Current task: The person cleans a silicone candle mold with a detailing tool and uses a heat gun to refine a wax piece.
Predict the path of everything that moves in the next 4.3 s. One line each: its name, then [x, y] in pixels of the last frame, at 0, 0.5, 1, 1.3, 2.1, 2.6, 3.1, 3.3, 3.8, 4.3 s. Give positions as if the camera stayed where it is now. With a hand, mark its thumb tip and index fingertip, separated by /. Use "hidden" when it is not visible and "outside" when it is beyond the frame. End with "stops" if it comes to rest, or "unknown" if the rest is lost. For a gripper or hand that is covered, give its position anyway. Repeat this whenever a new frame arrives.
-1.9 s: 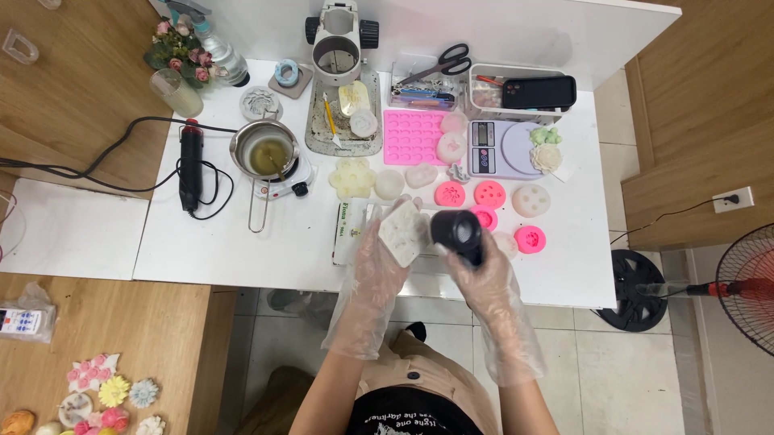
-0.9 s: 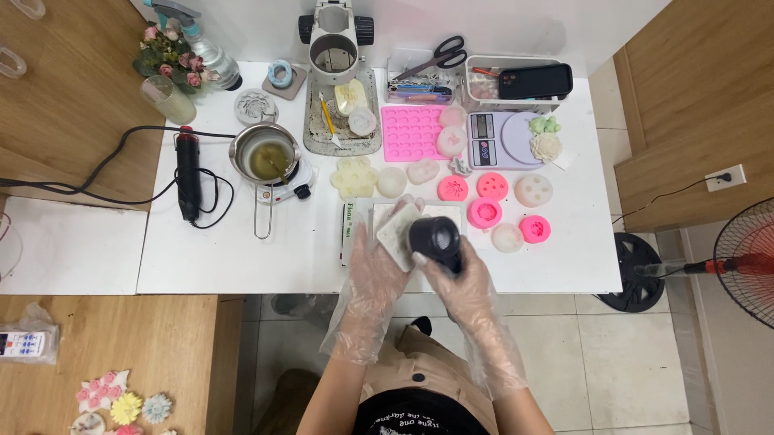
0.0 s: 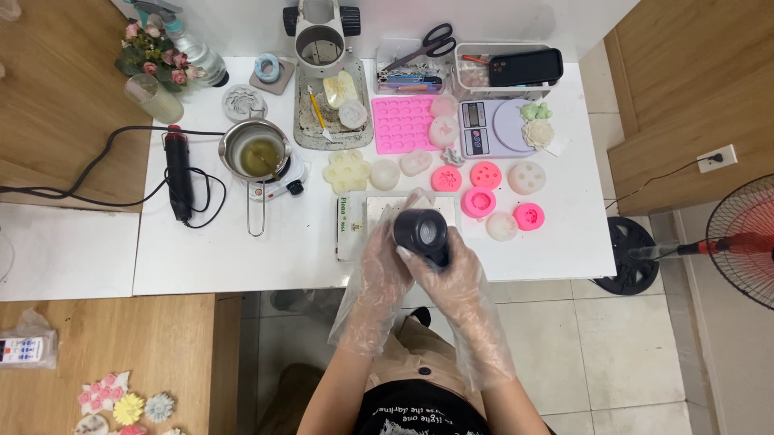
white square silicone mold: [408, 217] [425, 225] [438, 240] [439, 254] [403, 217] [397, 205] [387, 199] [391, 201] [426, 194] [424, 205]
black handheld mini fan: [423, 236] [440, 259] [480, 276] [483, 247] [452, 250] [448, 225] [429, 219] [438, 210] [462, 220] [505, 215]
left hand: [383, 219]/[412, 199] [391, 218]/[422, 195] [401, 227]/[429, 200] [407, 240]/[435, 213] [370, 206]/[398, 183] [362, 195]/[394, 169] [346, 192]/[383, 166] [353, 192]/[389, 168] [413, 194]/[427, 174] [427, 222]/[422, 208]
right hand: [406, 252]/[429, 239] [427, 276]/[447, 256] [466, 291]/[481, 269] [469, 272]/[485, 250] [441, 268]/[468, 245] [432, 241]/[455, 221] [419, 235]/[438, 208] [422, 230]/[445, 209] [451, 236]/[473, 214] [485, 229]/[502, 208]

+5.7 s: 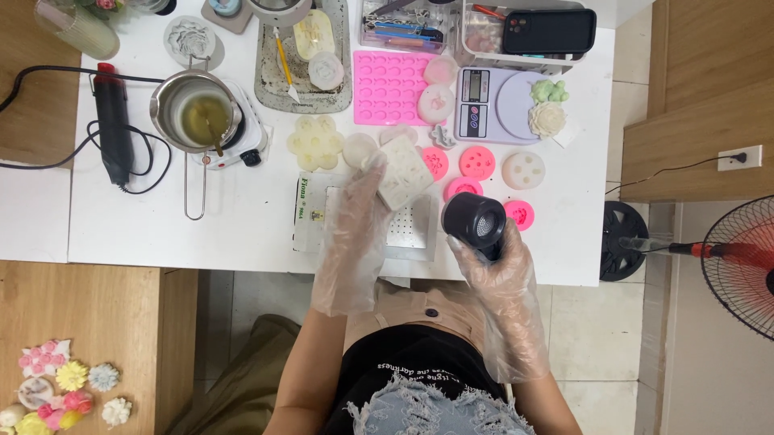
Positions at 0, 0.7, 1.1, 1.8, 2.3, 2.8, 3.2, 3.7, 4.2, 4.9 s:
white square silicone mold: [402, 172] [399, 167] [396, 176] [403, 182] [415, 192] [412, 189] [419, 190] [418, 181] [413, 179] [416, 187]
black handheld mini fan: [476, 225] [481, 225] [480, 232] [484, 234] [485, 234] [486, 234] [487, 233] [493, 233] [495, 230] [483, 207]
left hand: [381, 163]/[395, 149] [405, 203]/[395, 144] [395, 198]/[390, 162] [398, 206]/[394, 172] [381, 181]/[415, 157] [411, 222]/[409, 171] [425, 237]/[418, 163] [431, 199]/[422, 164] [437, 185]/[425, 143] [421, 187]/[414, 160]
right hand: [453, 241]/[474, 216] [457, 238]/[476, 213] [460, 236]/[472, 219] [464, 236]/[474, 220] [465, 237]/[476, 219] [465, 238]/[476, 219] [468, 237]/[479, 219] [472, 236]/[484, 219] [474, 234]/[486, 217] [457, 210]/[471, 191]

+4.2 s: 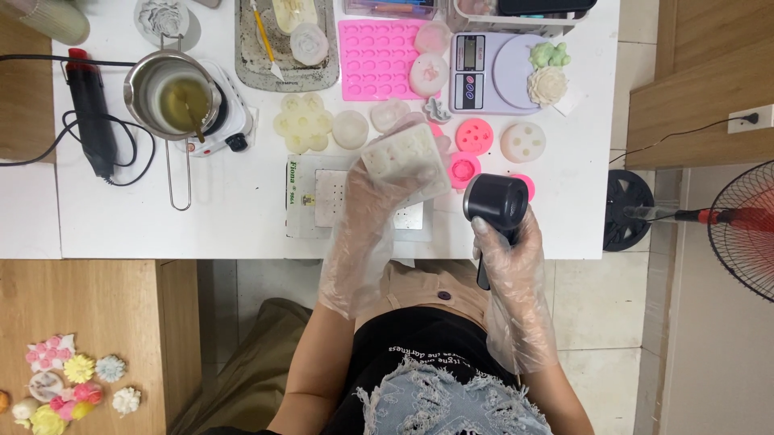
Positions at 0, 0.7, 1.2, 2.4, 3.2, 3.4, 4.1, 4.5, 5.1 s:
white square silicone mold: [406, 164] [410, 173] [390, 155] [373, 152] [372, 149] [369, 154] [366, 113] [363, 86] [365, 125]
black handheld mini fan: [495, 215] [485, 203] [459, 209] [481, 98] [478, 89] [483, 96] outside outside outside
left hand: [432, 171]/[418, 125] [416, 173]/[408, 144] [387, 155]/[388, 133] [370, 154]/[371, 141] [369, 147]/[370, 133] [375, 143]/[376, 120] [323, 111]/[329, 102] [320, 35]/[330, 26] [341, 103]/[351, 95]
right hand: [473, 220]/[485, 201] [454, 197]/[468, 174] [434, 209]/[446, 182] [466, 143]/[460, 128] [467, 143]/[463, 128] [473, 146]/[468, 133] [487, 45]/[496, 42] [472, 1]/[489, 4] [457, 63]/[480, 47]

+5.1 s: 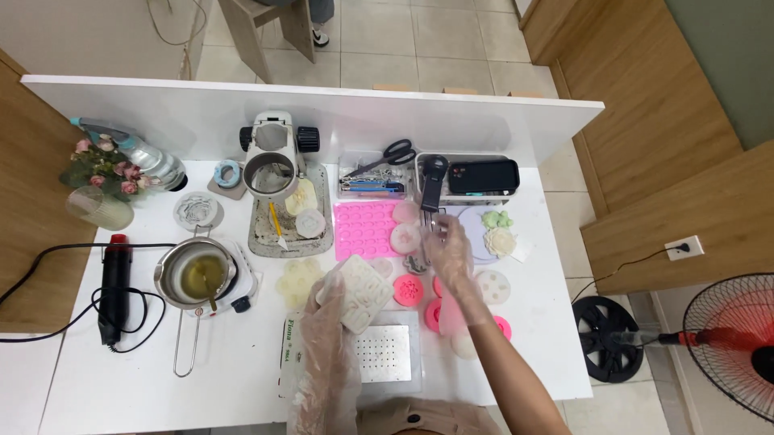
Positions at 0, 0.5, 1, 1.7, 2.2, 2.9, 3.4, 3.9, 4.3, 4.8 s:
white square silicone mold: [356, 294] [403, 328] [433, 326] [431, 298] [434, 317] [423, 314] [427, 317] [435, 336] [437, 339] [434, 314]
left hand: [336, 280]/[343, 270] [403, 308]/[400, 299] [413, 303]/[426, 303] [397, 302]/[412, 297] [406, 290]/[418, 306] [418, 294]/[419, 293] [419, 290]/[424, 299] [423, 291]/[426, 307] [418, 289]/[436, 300] [417, 284]/[431, 296]
right hand: [425, 233]/[441, 220] [451, 306]/[435, 296] [460, 304]/[451, 304] [456, 314]/[459, 292] [453, 286]/[445, 291] [455, 284]/[444, 299] [463, 281]/[447, 295] [445, 282]/[442, 300] [450, 280]/[444, 296] [458, 282]/[451, 276]

